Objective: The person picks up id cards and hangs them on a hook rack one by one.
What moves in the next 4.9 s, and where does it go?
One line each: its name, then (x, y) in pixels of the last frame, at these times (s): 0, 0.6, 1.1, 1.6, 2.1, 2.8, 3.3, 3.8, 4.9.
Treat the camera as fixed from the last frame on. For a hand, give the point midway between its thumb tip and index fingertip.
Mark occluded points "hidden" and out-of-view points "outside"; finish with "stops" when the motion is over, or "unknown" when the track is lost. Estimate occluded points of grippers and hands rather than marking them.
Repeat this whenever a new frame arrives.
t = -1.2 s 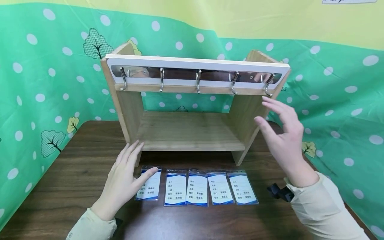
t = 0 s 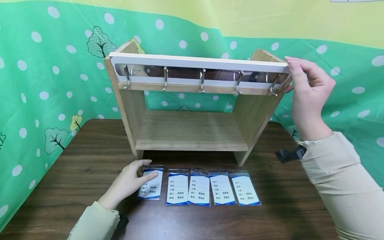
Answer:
blue and white ID card: (151, 183) (151, 183) (151, 183) (151, 187) (152, 188) (150, 190) (150, 191) (152, 177) (147, 148)
left hand: (159, 168) (158, 175) (156, 180) (155, 182) (157, 183) (155, 183) (153, 179) (154, 165) (148, 132)

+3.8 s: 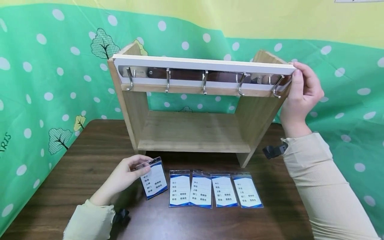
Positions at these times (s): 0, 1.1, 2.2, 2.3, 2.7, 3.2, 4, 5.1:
blue and white ID card: (154, 178) (149, 149) (135, 116) (134, 113) (134, 111) (133, 111) (129, 113) (136, 108)
left hand: (156, 166) (150, 134) (131, 93) (130, 91) (131, 87) (131, 87) (133, 87) (124, 90)

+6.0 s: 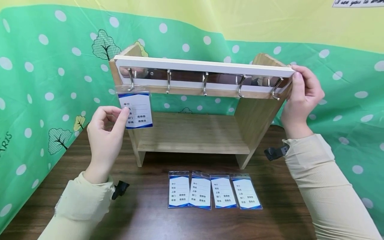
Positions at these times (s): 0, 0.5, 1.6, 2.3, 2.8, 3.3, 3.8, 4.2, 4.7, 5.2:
left hand: (129, 112) (143, 129) (168, 150) (180, 160) (183, 164) (183, 164) (183, 164) (186, 167) (189, 172) (187, 176)

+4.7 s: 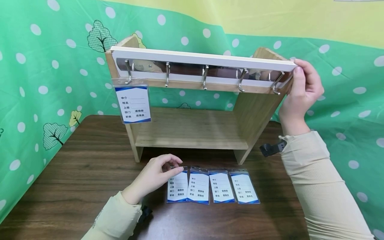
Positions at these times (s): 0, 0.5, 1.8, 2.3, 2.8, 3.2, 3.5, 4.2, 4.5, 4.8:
blue and white ID card: (178, 185) (178, 185) (177, 186) (177, 188) (176, 193) (178, 191) (177, 181) (170, 165) (166, 153) (166, 141)
left hand: (188, 168) (186, 172) (180, 180) (178, 181) (176, 182) (179, 178) (181, 172) (180, 147) (175, 133) (171, 119)

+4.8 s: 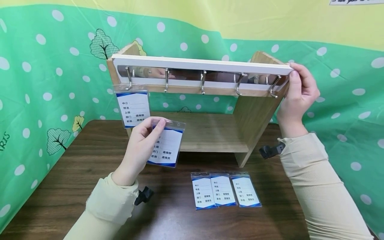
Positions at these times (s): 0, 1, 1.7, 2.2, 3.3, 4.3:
blue and white ID card: (165, 144) (166, 117) (166, 113) stops
left hand: (171, 123) (169, 94) (170, 88) (169, 88) (168, 88) (165, 106)

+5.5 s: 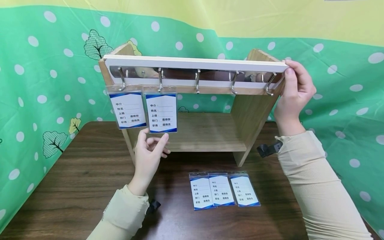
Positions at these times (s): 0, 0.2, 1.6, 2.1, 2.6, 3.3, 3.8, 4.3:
left hand: (167, 133) (169, 137) (202, 164) (206, 170) (207, 180) (205, 187) stops

